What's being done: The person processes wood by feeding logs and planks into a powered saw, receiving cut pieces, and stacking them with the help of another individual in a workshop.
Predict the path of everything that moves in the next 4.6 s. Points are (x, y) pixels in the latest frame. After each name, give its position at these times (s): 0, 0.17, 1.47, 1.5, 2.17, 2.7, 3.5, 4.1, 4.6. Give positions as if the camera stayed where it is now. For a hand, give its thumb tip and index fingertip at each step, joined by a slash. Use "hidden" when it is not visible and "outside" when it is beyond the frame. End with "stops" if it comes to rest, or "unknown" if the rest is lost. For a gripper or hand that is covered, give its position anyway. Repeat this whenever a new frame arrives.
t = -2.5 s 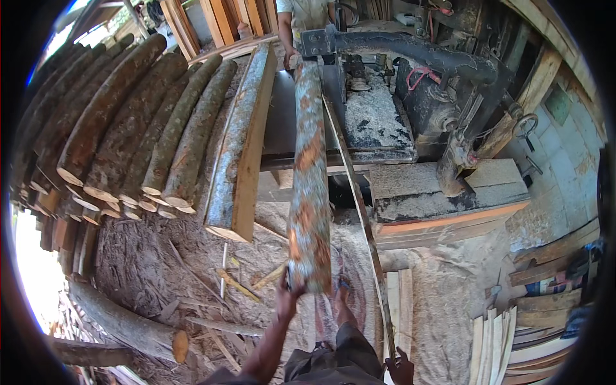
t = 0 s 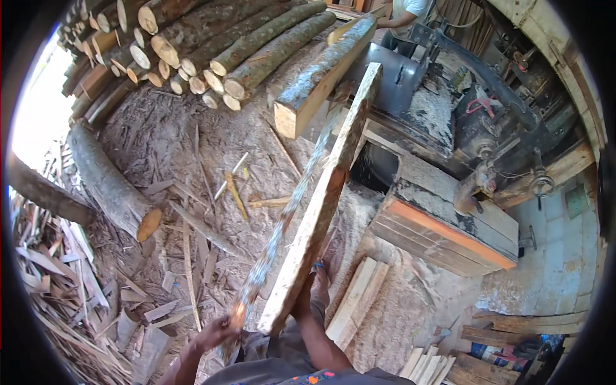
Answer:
mottled bark-covered timber: (322, 197) (310, 168) hidden hidden (332, 86) stops
thin bark offcut: (284, 221) (259, 237) outside outside hidden hidden hidden hidden hidden
lichen-spotted log: hidden hidden hidden hidden (357, 37) (357, 37) (357, 37) (372, 97) (345, 152)
left hand: (238, 328)/(240, 321) (215, 355)/(214, 348) outside outside (211, 307)/(212, 304) (306, 203)/(303, 204) (342, 130)/(332, 129) (331, 158)/(324, 160) (285, 241)/(285, 234)
right hand: (308, 271)/(292, 264) (310, 224)/(290, 215) (210, 281)/(216, 276) (198, 283)/(202, 278) (338, 291)/(340, 293) (366, 235)/(364, 238) (388, 134)/(387, 137) (360, 172)/(361, 175) (322, 252)/(326, 252)

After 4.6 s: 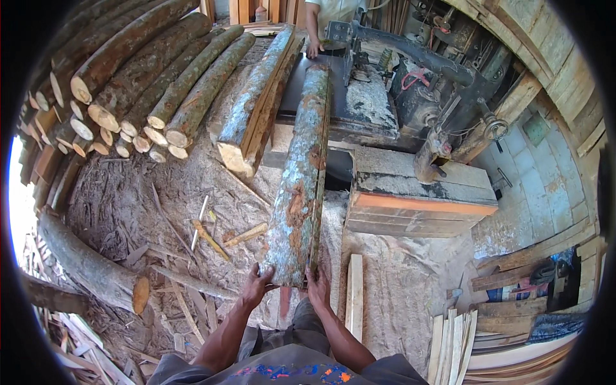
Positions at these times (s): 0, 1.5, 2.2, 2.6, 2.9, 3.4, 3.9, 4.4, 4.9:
lichen-spotted log: (301, 168) (336, 53) (335, 102) (332, 162) (314, 224) (305, 109) (315, 89) (323, 72) (331, 59)
thin bark offcut: hidden hidden hidden hidden hidden (279, 175) (300, 271) outside hidden
left hand: (272, 269)/(269, 262) (320, 231)/(319, 224) (323, 146)/(318, 156) (314, 258)/(312, 256) (289, 327)/(288, 321) (273, 274)/(273, 272) (279, 236)/(285, 252) outside (291, 282)/(286, 273)
right hand: (309, 269)/(313, 267) (336, 296)/(338, 297) (343, 147)/(345, 159) (340, 250)/(339, 263) (304, 328)/(310, 321) (301, 172)/(300, 183) (299, 303)/(305, 294) outside (321, 342)/(322, 337)

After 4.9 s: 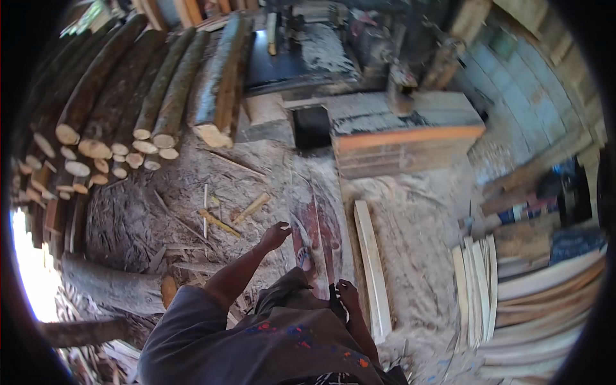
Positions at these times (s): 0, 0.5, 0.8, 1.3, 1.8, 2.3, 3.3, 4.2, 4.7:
mottled bark-covered timber: (237, 87) (237, 87) (237, 87) (237, 87) (237, 87) (237, 87) (237, 87) (237, 87) (283, 67)
lichen-spotted log: (272, 34) (272, 34) (272, 34) (272, 34) (283, 71) (284, 105) (263, 172) (197, 96) (195, 101)
left hand: (291, 230)/(286, 224) (254, 242)/(254, 245) (273, 213)/(274, 217) (277, 69)/(274, 76) (284, 101)/(280, 104) (289, 165)/(285, 163) (255, 300)/(237, 275) (190, 113)/(182, 106) (280, 88)/(277, 93)
right hand: (339, 285)/(340, 281) (346, 223)/(347, 227) (333, 172)/(337, 176) (293, 70)/(296, 73) (289, 110)/(291, 116) (295, 182)/(299, 178) (259, 205)/(253, 205) (289, 64)/(293, 69) (293, 111)/(295, 119)

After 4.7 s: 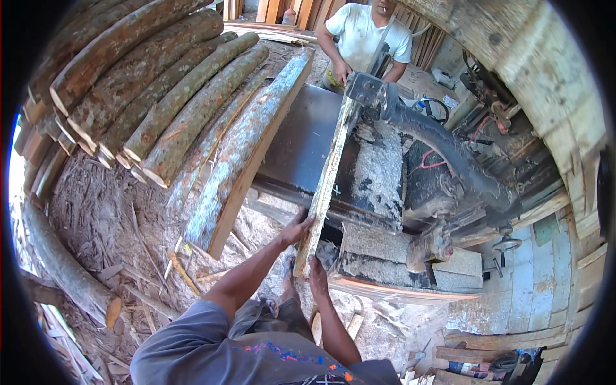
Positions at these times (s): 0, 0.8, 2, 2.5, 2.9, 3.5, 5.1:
mottled bark-covered timber: (329, 173) (290, 305) (228, 279) (238, 127) (223, 137) stops
thick bark-edged timber block: (245, 154) (245, 154) (245, 154) (245, 154) (245, 154) (300, 192) (330, 125)
left hand: (313, 217)/(306, 210) (270, 365)/(264, 343) outside/(177, 373) (208, 201)/(199, 175) (283, 172)/(271, 164) (260, 263)/(252, 247) (329, 335)/(324, 317)
right hand: (312, 257)/(309, 254) outside/(273, 379) (212, 305)/(216, 298) (294, 288)/(294, 290) (342, 185)/(343, 188) (301, 277)/(304, 271) outside

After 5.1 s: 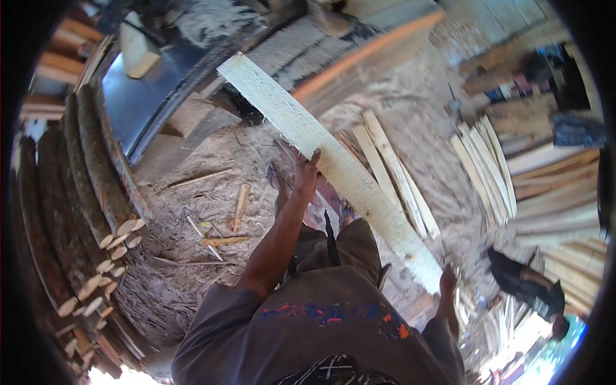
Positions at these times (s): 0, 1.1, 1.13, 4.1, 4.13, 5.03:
thick bark-edged timber block: (137, 46) (137, 46) (137, 56) (142, 21) (142, 21) (143, 89)
pale sawn plank: (337, 168) hidden hidden (424, 172) stops
left hand: (314, 153)/(299, 143) (158, 116)/(158, 121) (152, 107)/(150, 114) (212, 211)/(210, 209) (209, 199)/(208, 197) (187, 142)/(180, 140)
right hand: (445, 263)/(444, 267) (198, 72)/(203, 73) (189, 65)/(196, 66) (329, 186)/(329, 186) (323, 172)/(325, 175) (210, 120)/(215, 117)

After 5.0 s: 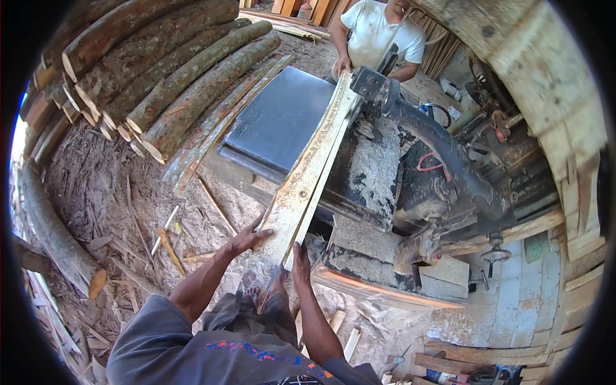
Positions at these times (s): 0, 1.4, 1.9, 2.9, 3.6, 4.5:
thick bark-edged timber block: (308, 168) (314, 149) (318, 144) (325, 137) (281, 245) (315, 149)
pale sawn plank: hidden (296, 307) (327, 379) stops
left hand: (271, 232)/(264, 213) (293, 268)/(290, 254) (230, 341)/(232, 335) (303, 180)/(293, 167) (242, 331)/(234, 301) (304, 305)/(291, 279)
right hand: (297, 243)/(297, 238) outside outside (317, 189)/(321, 188) (261, 332)/(269, 315) outside

